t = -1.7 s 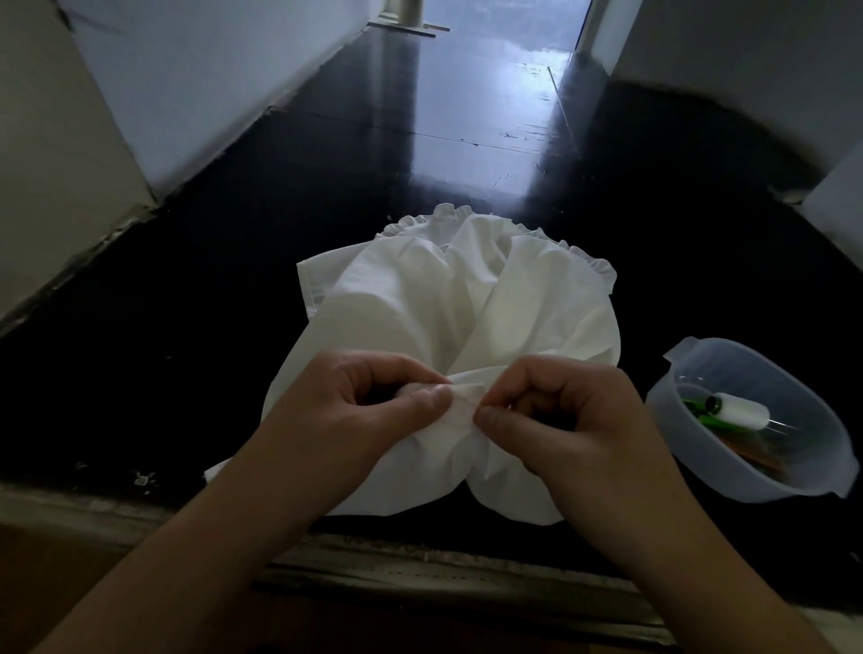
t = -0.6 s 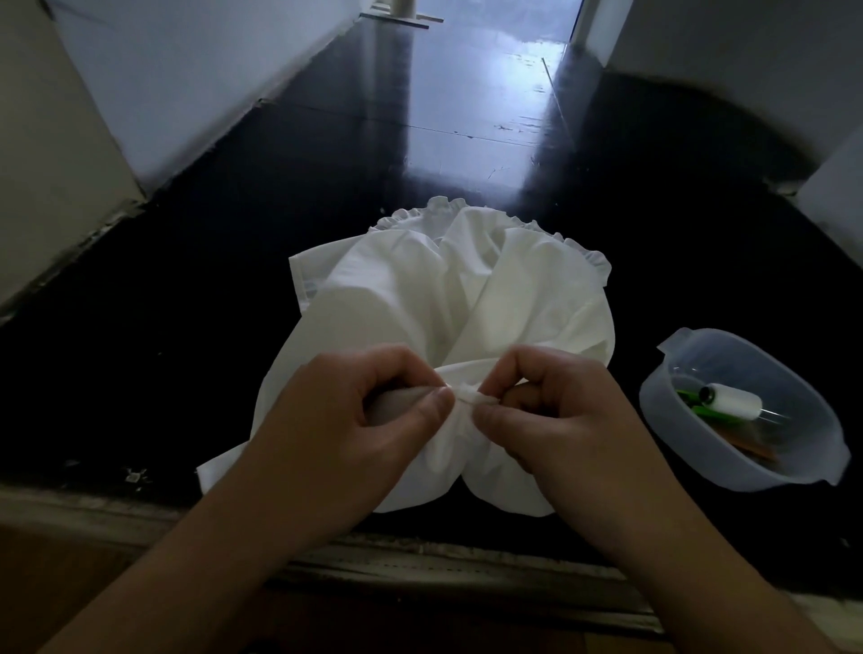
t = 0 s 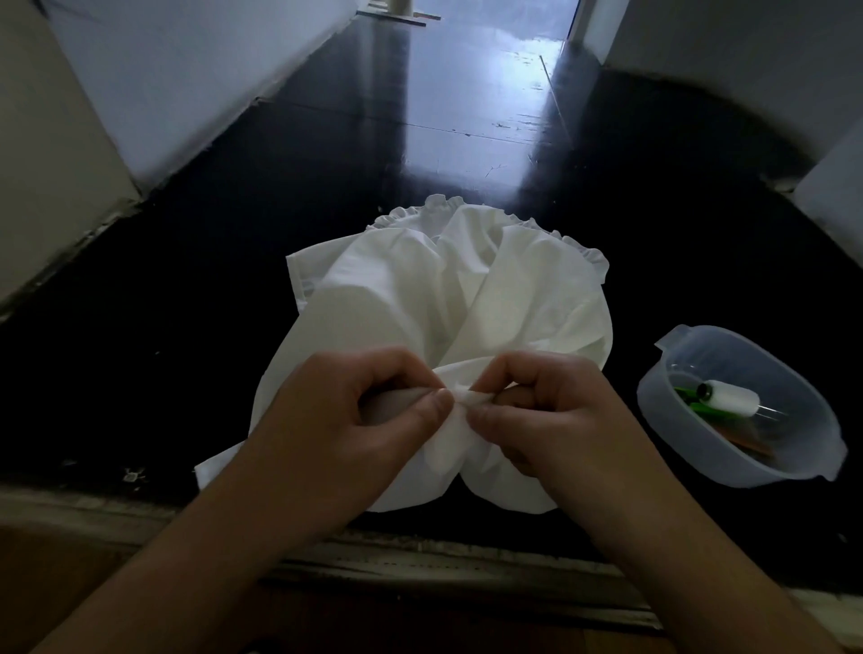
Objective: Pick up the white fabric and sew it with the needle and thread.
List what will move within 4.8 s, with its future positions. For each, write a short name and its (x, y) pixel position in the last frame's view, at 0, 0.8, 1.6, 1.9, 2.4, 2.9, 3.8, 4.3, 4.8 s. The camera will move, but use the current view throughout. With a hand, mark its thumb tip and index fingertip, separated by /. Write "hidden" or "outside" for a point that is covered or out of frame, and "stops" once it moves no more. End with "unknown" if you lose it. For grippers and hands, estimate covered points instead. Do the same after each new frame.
sewing needle with white thread: (465, 405) (475, 413) (476, 416) (470, 411) (455, 393) (465, 393) (491, 387) (524, 322) hidden
left hand: (451, 398)/(451, 410) (445, 396)/(448, 410) (446, 397)/(451, 416) (465, 394)/(456, 419) (462, 398)/(474, 411) (441, 381)/(454, 401) (458, 395)/(449, 420) (490, 420)/(504, 428) (468, 410)/(470, 433)
right hand: (467, 409)/(472, 423) (485, 434)/(473, 418) (485, 432)/(473, 418) (474, 425)/(480, 418) (453, 410)/(452, 382) (478, 406)/(486, 419) (501, 355)/(499, 367) (528, 344)/(523, 345) (491, 402)/(505, 413)

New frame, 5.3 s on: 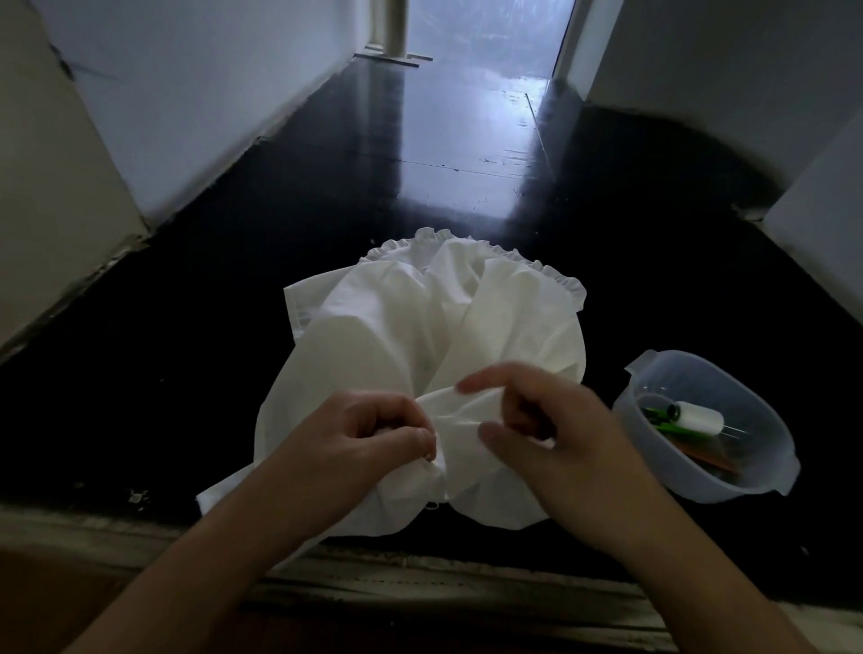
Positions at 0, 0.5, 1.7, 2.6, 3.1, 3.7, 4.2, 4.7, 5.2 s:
sewing needle with white thread: hidden hidden hidden hidden (521, 388) hidden hidden hidden (447, 419)
left hand: (436, 434)/(439, 459) (445, 433)/(447, 460) (409, 410)/(422, 395) (441, 425)/(446, 430) (443, 419)/(435, 418) (433, 413)/(435, 417) (426, 408)/(434, 418) (435, 413)/(438, 422) (426, 413)/(441, 428)
right hand: (483, 426)/(467, 398) (500, 419)/(507, 439) (554, 428)/(566, 442) (457, 423)/(462, 443) (487, 402)/(486, 405) (482, 416)/(489, 438) (496, 415)/(497, 434) (483, 403)/(466, 400) (455, 421)/(465, 434)

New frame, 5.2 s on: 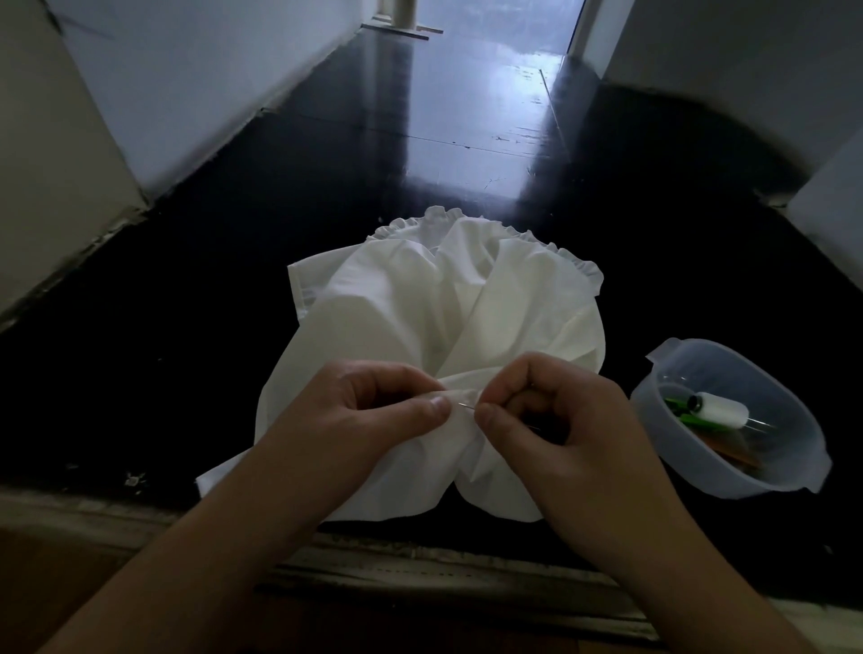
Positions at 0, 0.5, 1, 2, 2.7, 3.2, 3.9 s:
sewing needle with white thread: (467, 406) (471, 410) (472, 421) (470, 423) (470, 430) (475, 424) (469, 417)
left hand: (443, 399)/(460, 415) (445, 403)/(461, 415) (453, 416)/(465, 427) (456, 418)/(460, 432) (455, 414)/(459, 432) stops
right hand: (475, 408)/(486, 422) (477, 412)/(486, 423) (474, 416)/(480, 440) (470, 419)/(475, 434) (484, 437)/(485, 450) (480, 435)/(476, 442) (472, 425)/(471, 413)

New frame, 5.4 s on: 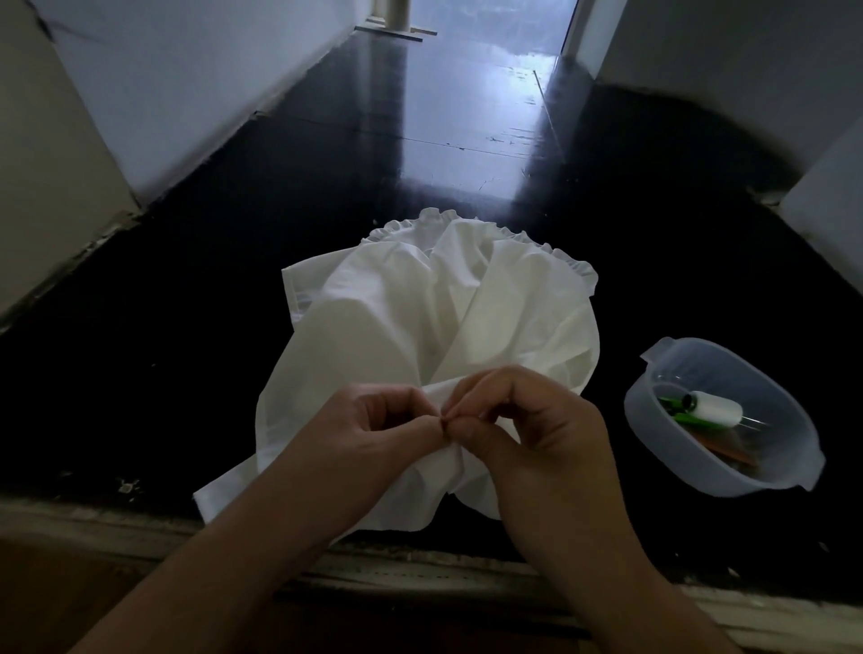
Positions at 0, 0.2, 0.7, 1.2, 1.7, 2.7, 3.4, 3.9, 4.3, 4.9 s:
sewing needle with white thread: (445, 423) (528, 351) hidden hidden hidden hidden hidden (468, 433) (478, 402) (493, 357)
left hand: (463, 425)/(453, 447) (436, 421)/(435, 444) (485, 449)/(485, 471) (467, 419)/(455, 451) (459, 428)/(459, 461) (457, 416)/(452, 449) (420, 406)/(443, 386) (445, 441)/(452, 394) (439, 422)/(441, 428) (430, 401)/(436, 419)
right hand: (455, 430)/(462, 430) (527, 364)/(530, 384) (496, 425)/(501, 366) (527, 407)/(529, 406) (486, 423)/(494, 439) (503, 406)/(507, 425) (550, 407)/(556, 425) (424, 441)/(435, 414) (455, 420)/(456, 433) (509, 394)/(477, 390)

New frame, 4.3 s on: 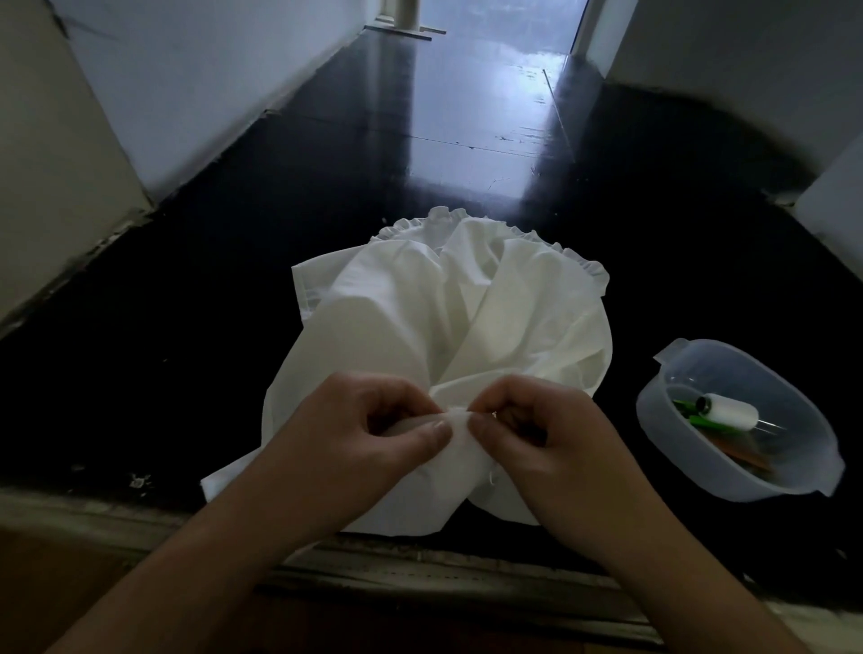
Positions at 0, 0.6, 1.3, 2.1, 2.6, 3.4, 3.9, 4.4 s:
white ruffled fabric: (440, 360) (441, 357) (443, 358) (442, 358) (468, 349) (458, 339) (452, 345) (452, 345)
sewing needle with white thread: (492, 402) (507, 357) (478, 412) (476, 408) (509, 365) (498, 369) (483, 391) (483, 392)
left hand: (452, 421)/(453, 428) (443, 401)/(449, 418) (445, 402)/(459, 412) (447, 401)/(462, 413) (469, 383)/(483, 395) (463, 374)/(487, 391) (455, 381)/(480, 396) (455, 384)/(480, 397)
right hand: (468, 420)/(468, 432) (523, 394)/(491, 389) (483, 413)/(492, 433) (485, 411)/(497, 436) (524, 391)/(515, 409) (510, 369)/(521, 407) (488, 385)/(506, 424) (491, 384)/(494, 400)

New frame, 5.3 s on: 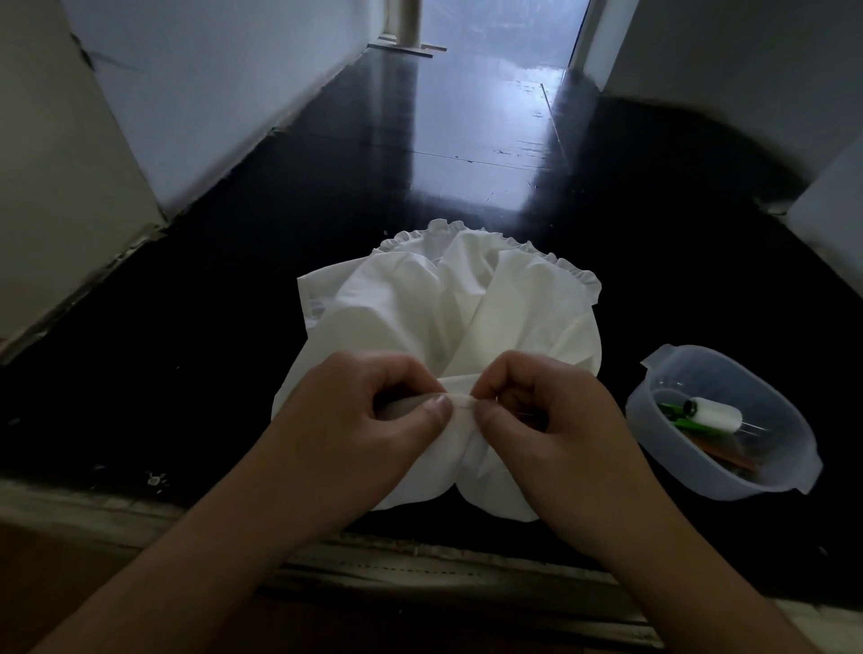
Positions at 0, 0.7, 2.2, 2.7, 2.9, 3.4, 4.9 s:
sewing needle with white thread: (471, 407) (463, 408) (472, 400) (468, 398) (464, 401) (463, 395) (530, 321)
left hand: (454, 400)/(456, 416) (452, 404)/(455, 422) (459, 395)/(457, 420) (460, 396)/(459, 421) (459, 403)/(464, 423) (447, 389)/(451, 402) (483, 412)/(496, 405)
right hand: (476, 401)/(477, 424) (470, 406)/(475, 421) (472, 414)/(472, 421) (467, 409)/(466, 403) (463, 410)/(461, 398) (481, 409)/(488, 419) (535, 332)/(525, 353)

